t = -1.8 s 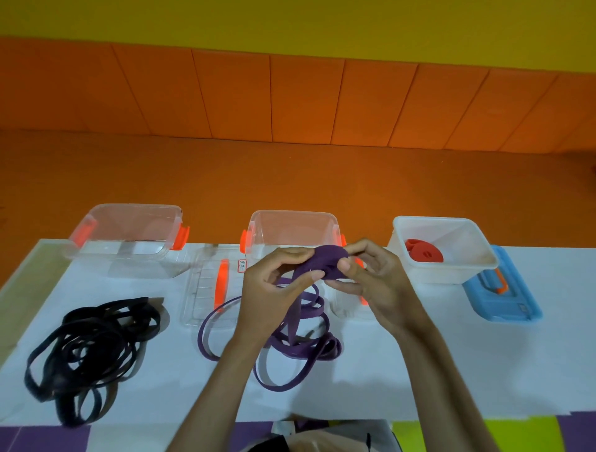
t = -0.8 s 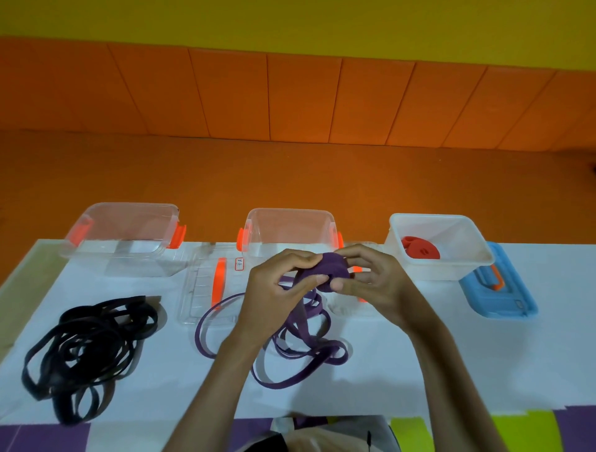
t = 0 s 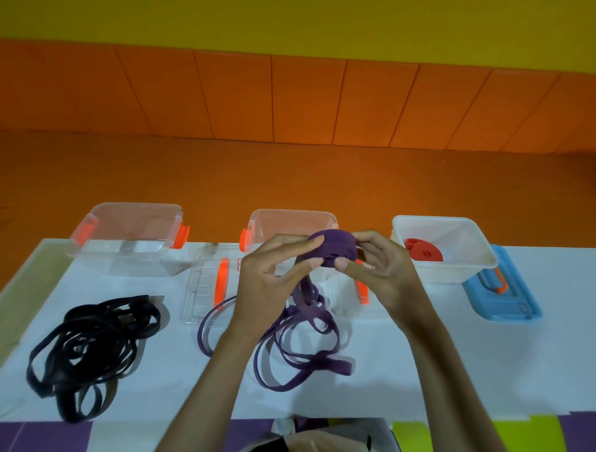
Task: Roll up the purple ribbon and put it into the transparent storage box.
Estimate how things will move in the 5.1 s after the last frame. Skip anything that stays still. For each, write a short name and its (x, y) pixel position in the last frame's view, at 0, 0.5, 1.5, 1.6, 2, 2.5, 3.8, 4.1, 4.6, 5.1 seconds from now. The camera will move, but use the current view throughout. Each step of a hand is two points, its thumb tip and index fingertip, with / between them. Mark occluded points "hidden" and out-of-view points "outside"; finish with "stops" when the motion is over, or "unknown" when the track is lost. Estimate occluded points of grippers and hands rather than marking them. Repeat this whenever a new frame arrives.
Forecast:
purple ribbon: (332, 249) (324, 252) (319, 264) (323, 265) (316, 260) (317, 255) (323, 247) (320, 244) (325, 252) (327, 248)
left hand: (318, 256)/(316, 229) (315, 247)/(299, 214) (314, 263)/(306, 237) (315, 263)/(310, 246) (307, 257)/(295, 231) (306, 249)/(298, 229) (312, 246)/(305, 226) (306, 245)/(293, 216) (309, 254)/(299, 238) (308, 249)/(300, 226)
right hand: (337, 260)/(340, 241) (328, 267)/(332, 252) (329, 274)/(331, 263) (329, 272)/(330, 254) (328, 267)/(327, 252) (325, 262)/(325, 255) (332, 239)/(335, 239) (329, 247)/(330, 249) (335, 247)/(331, 237) (343, 235)/(336, 235)

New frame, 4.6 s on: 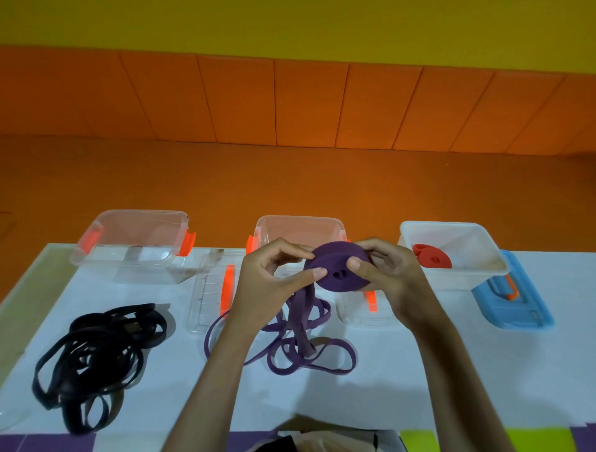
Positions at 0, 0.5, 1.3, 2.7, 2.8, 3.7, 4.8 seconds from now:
purple ribbon: (339, 266) (341, 261) (348, 238) (402, 208) (403, 202) (366, 214) (330, 210)
left hand: (323, 268)/(312, 251) (322, 263)/(314, 239) (334, 232)/(322, 211) (343, 228)/(352, 224) (347, 235)/(355, 242) (308, 331)/(307, 326) (208, 337)/(197, 341)
right hand: (349, 260)/(344, 249) (357, 248)/(349, 247) (364, 234)/(366, 206) (422, 178)/(438, 160) (426, 173)/(441, 154) (388, 179)/(393, 168) (324, 181)/(332, 169)

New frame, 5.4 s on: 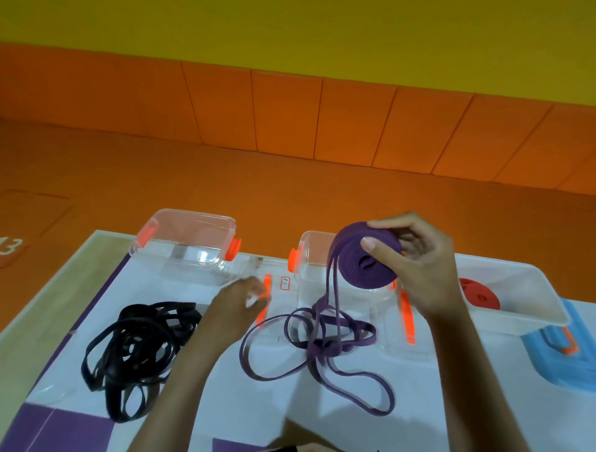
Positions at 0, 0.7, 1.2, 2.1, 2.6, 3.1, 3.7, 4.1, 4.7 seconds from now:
purple ribbon: (365, 257) (366, 250) (357, 264) (359, 283) (364, 297) (367, 293) (365, 288) (370, 288) (362, 289)
left hand: (271, 296)/(268, 297) (344, 253)/(338, 225) (335, 265)/(335, 243) (343, 283)/(342, 253) (348, 285)/(348, 266) (356, 280)/(347, 263) (344, 283)/(345, 261) (352, 281)/(357, 257) (345, 276)/(344, 259)
right hand: (365, 239)/(375, 218) (370, 229)/(381, 218) (371, 247)/(374, 227) (369, 266)/(376, 251) (373, 280)/(379, 262) (376, 275)/(377, 257) (365, 270)/(372, 252) (373, 270)/(384, 251) (362, 269)/(384, 261)

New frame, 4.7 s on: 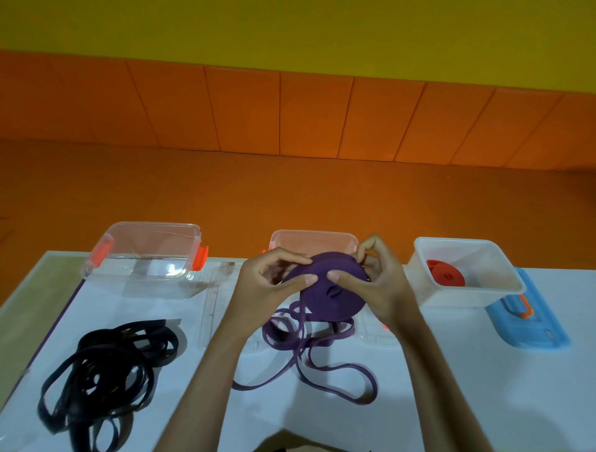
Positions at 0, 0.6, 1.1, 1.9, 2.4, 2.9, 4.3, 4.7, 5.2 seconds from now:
purple ribbon: (332, 288) (330, 286) (327, 305) (336, 294) (326, 255) (316, 269) (310, 276) stops
left hand: (314, 277)/(311, 260) (312, 280)/(312, 258) (310, 289)/(306, 271) (311, 281)/(301, 270) (309, 251)/(298, 245) (307, 254)/(301, 255) (284, 305)/(286, 302) (271, 384)/(279, 351) (310, 395)/(319, 362)
right hand: (329, 269)/(352, 257) (332, 265)/(348, 248) (332, 283)/(344, 268) (342, 275)/(348, 265) (332, 246)/(336, 241) (326, 268)/(335, 266) (332, 348)/(334, 340) (333, 396)/(337, 382) (361, 407)/(352, 382)

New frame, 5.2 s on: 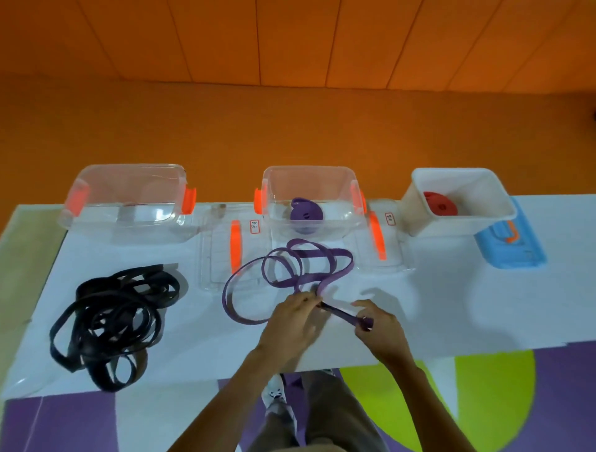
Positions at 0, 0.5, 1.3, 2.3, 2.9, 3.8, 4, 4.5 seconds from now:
purple ribbon: (298, 280) (304, 271) (354, 197) (351, 188) (355, 184) (355, 179) (351, 180) (358, 187)
left hand: (313, 321)/(321, 293) (363, 276)/(355, 263) (381, 193)/(374, 181) (354, 183)/(353, 167) (355, 173)/(356, 162) (352, 178)/(355, 165) (345, 177)/(352, 157) (359, 182)/(354, 167)
right hand: (360, 327)/(352, 308) (377, 258)/(386, 244) (403, 171)/(395, 176) (364, 176)/(354, 172) (362, 173)/(362, 165) (365, 170)/(373, 150) (375, 166)/(372, 163) (382, 169)/(381, 166)

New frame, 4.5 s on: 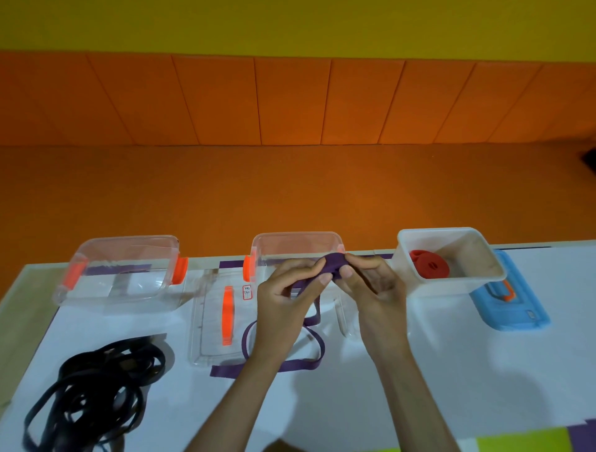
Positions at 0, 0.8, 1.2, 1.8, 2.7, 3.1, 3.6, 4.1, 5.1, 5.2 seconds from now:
purple ribbon: (333, 266) (328, 266) (325, 274) (318, 277) (309, 278) (318, 270) (325, 271) (324, 265) (317, 269) (319, 268)
left hand: (324, 273)/(319, 259) (319, 278)/(319, 259) (317, 277)/(318, 259) (311, 280)/(309, 266) (299, 278)/(297, 267) (310, 279)/(302, 261) (314, 276)/(314, 254) (315, 273)/(312, 247) (309, 270)/(300, 256) (311, 272)/(302, 257)
right hand: (343, 263)/(345, 257) (335, 267)/(337, 257) (327, 275)/(342, 270) (325, 278)/(338, 277) (315, 289)/(326, 268) (325, 271)/(335, 256) (331, 270)/(341, 252) (337, 262)/(342, 252) (323, 263)/(342, 260) (324, 260)/(340, 245)

